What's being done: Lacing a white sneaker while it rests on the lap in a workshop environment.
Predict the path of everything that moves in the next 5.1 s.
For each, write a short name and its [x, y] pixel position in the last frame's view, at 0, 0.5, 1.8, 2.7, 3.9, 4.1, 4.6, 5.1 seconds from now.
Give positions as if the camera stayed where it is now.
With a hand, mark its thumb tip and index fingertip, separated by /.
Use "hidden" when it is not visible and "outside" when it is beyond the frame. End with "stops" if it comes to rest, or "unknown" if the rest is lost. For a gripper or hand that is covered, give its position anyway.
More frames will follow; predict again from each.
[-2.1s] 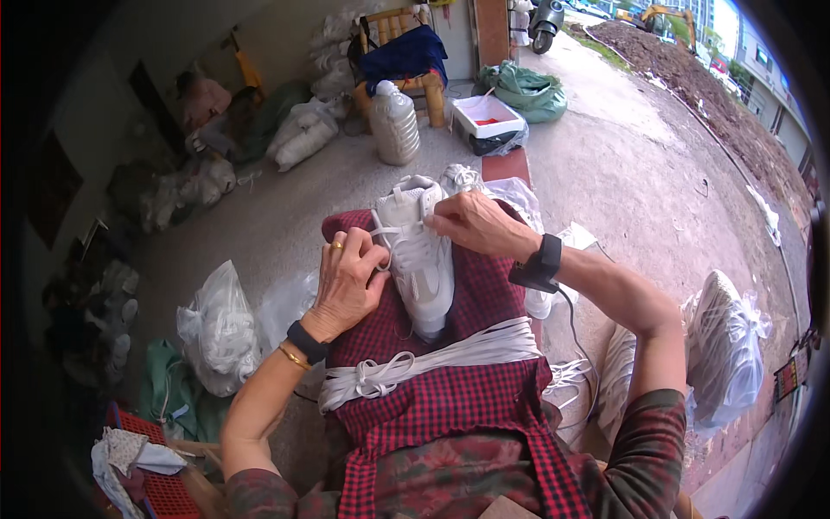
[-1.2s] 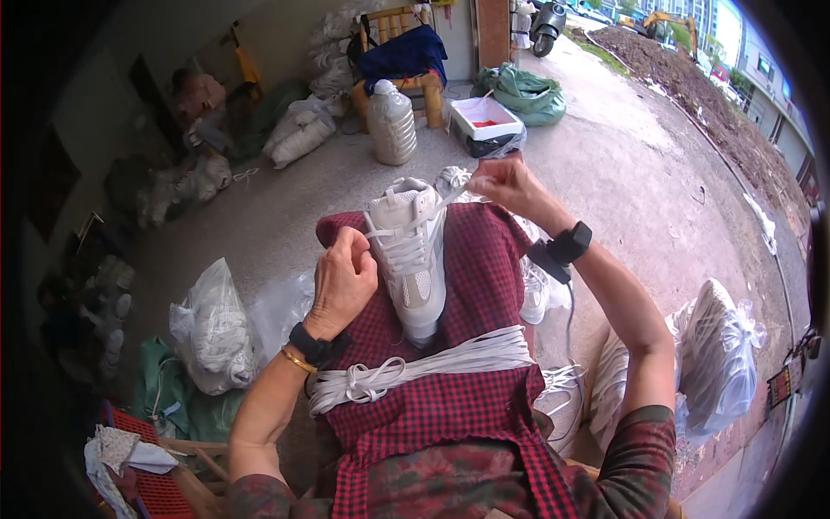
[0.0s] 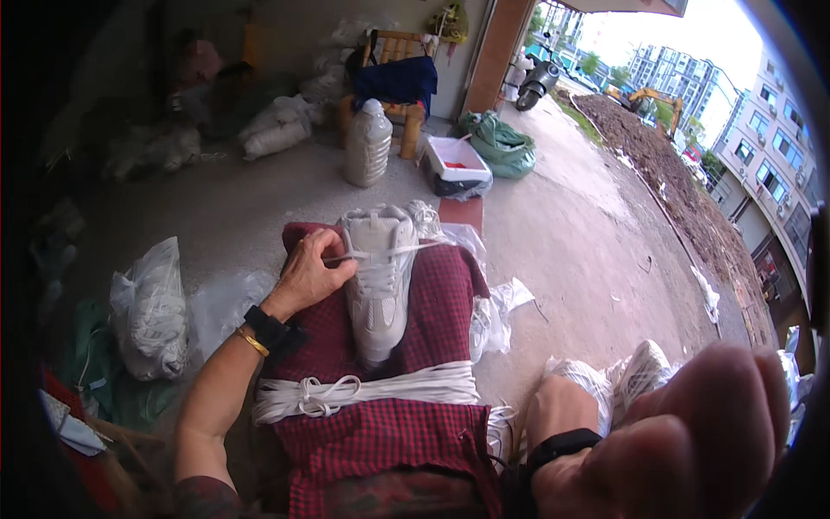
white shoelace: [376, 254] [381, 254] [396, 262] [398, 260] [382, 261] stops
white high-top sneaker: [377, 282] [384, 283] [397, 288] [396, 280] [385, 285] stops
left hand: [355, 263]/[338, 253] [350, 251]/[357, 239] [377, 270]/[369, 264] [371, 268]/[365, 257] [350, 300]/[305, 241] [357, 302]/[311, 242] [352, 299]/[306, 238] unknown
right hand: [625, 338]/[521, 350] [418, 202]/[414, 209] [416, 245]/[411, 223] unknown

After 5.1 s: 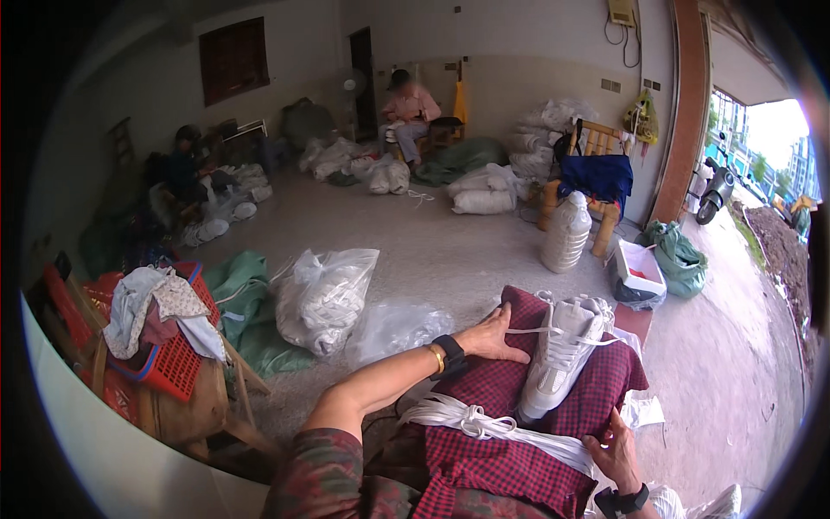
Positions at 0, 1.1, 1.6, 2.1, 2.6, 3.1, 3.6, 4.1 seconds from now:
right hand: [586, 442]/[608, 409] [610, 445]/[610, 411] [608, 439]/[614, 406] [604, 421]/[608, 408] [603, 418]/[604, 410] [601, 425]/[605, 410] [598, 418]/[602, 426] [599, 420]/[604, 427]

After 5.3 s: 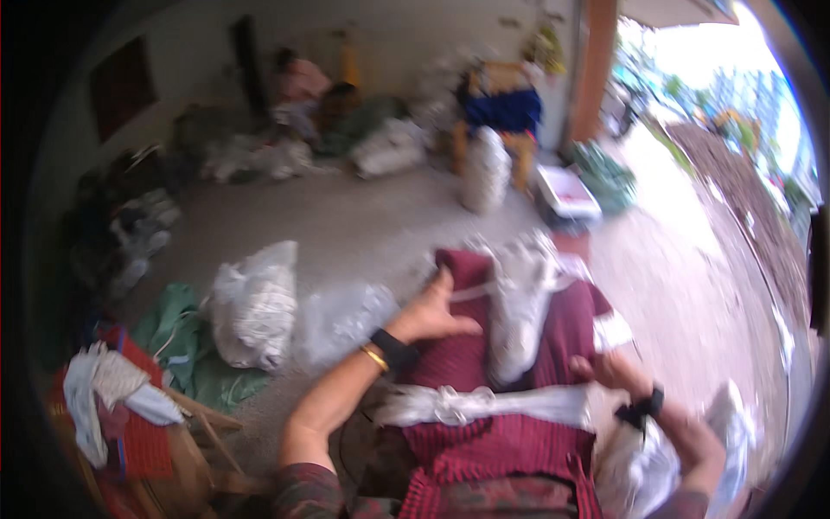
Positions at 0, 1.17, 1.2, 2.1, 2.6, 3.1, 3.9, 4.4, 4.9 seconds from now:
left hand: [478, 330]/[451, 260] [433, 277]/[448, 266] [425, 276]/[440, 265] [215, 239]/[217, 232] [348, 236]/[350, 224] [458, 269]/[462, 261] [472, 295]/[473, 289] [481, 293]/[482, 291] [479, 290]/[480, 287]
right hand: [577, 372]/[580, 365] [563, 285]/[573, 283] [569, 284]/[579, 282] [755, 235]/[751, 222] [586, 269]/[580, 265] [539, 285]/[538, 287] [534, 286]/[541, 280] [542, 286]/[542, 275] [544, 286]/[541, 263]

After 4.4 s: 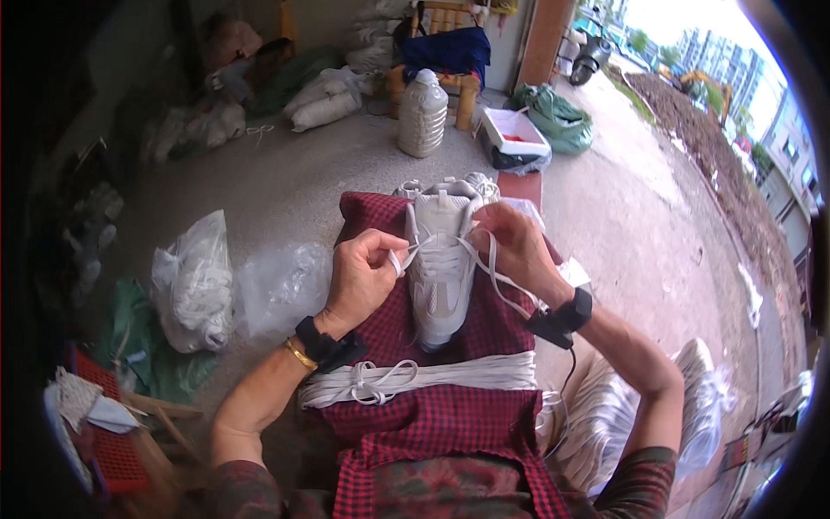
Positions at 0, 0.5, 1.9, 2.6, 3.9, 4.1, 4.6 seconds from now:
left hand: [402, 249]/[403, 247] [400, 246]/[401, 242] [399, 239]/[411, 215] [398, 236]/[399, 233] [326, 225]/[338, 220] [320, 244]/[334, 213] [471, 201]/[469, 215]
right hand: [475, 237]/[476, 224] [479, 238]/[474, 210] [488, 235]/[465, 215] [418, 228]/[414, 207] [492, 181]/[488, 173] [529, 191]/[529, 186] [492, 207]/[478, 175]

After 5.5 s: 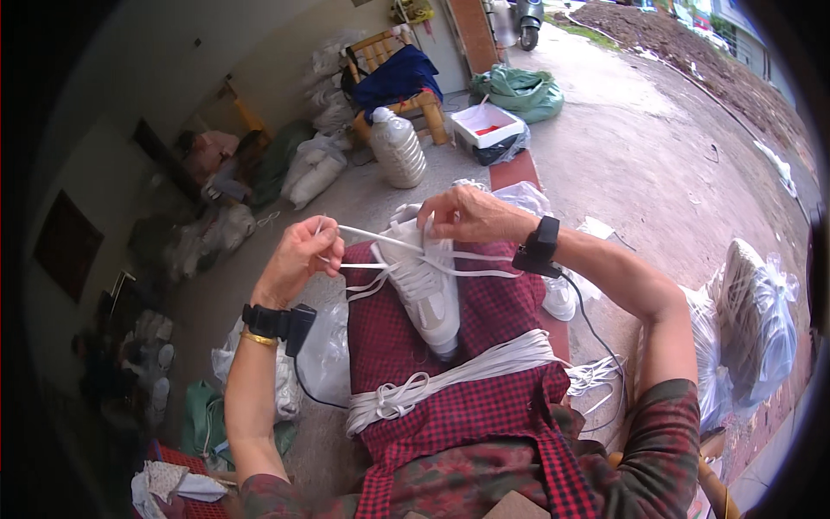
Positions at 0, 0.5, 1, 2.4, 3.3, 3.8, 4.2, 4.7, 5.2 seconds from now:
left hand: [338, 230]/[341, 236] [389, 219]/[393, 222] [245, 273]/[248, 273] [376, 276]/[373, 253] [187, 320]/[187, 308] [236, 284]/[236, 269] [363, 252]/[366, 244] [373, 262]/[378, 255] [379, 269]/[380, 261]
right hand: [428, 239]/[423, 232] [389, 245]/[393, 239] [562, 122]/[550, 131] [456, 212]/[454, 210] [602, 103]/[596, 97] [536, 170]/[528, 161] [417, 221]/[419, 221] [441, 230]/[444, 227] [442, 242]/[442, 234]

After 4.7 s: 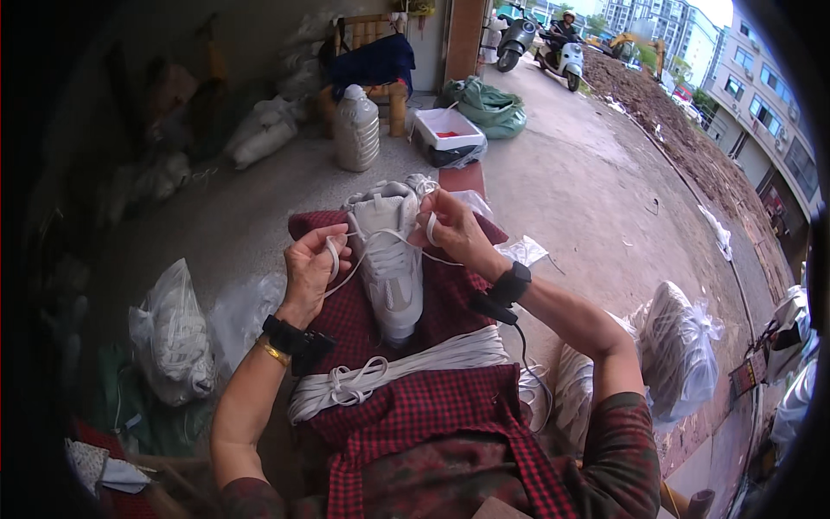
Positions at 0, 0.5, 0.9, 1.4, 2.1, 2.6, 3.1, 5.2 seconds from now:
left hand: [344, 236]/[348, 229] [349, 244]/[349, 236] [347, 241]/[347, 237] [343, 240]/[344, 238] [354, 238]/[356, 236] [355, 236]/[357, 234] [346, 233]/[356, 223] [339, 186]/[352, 167]
right hand: [424, 218]/[425, 216] [418, 231]/[421, 223] [413, 230]/[415, 229] [413, 225]/[412, 226] [420, 221]/[420, 216] [427, 229]/[406, 200] [423, 218]/[402, 208] [420, 191]/[415, 213]

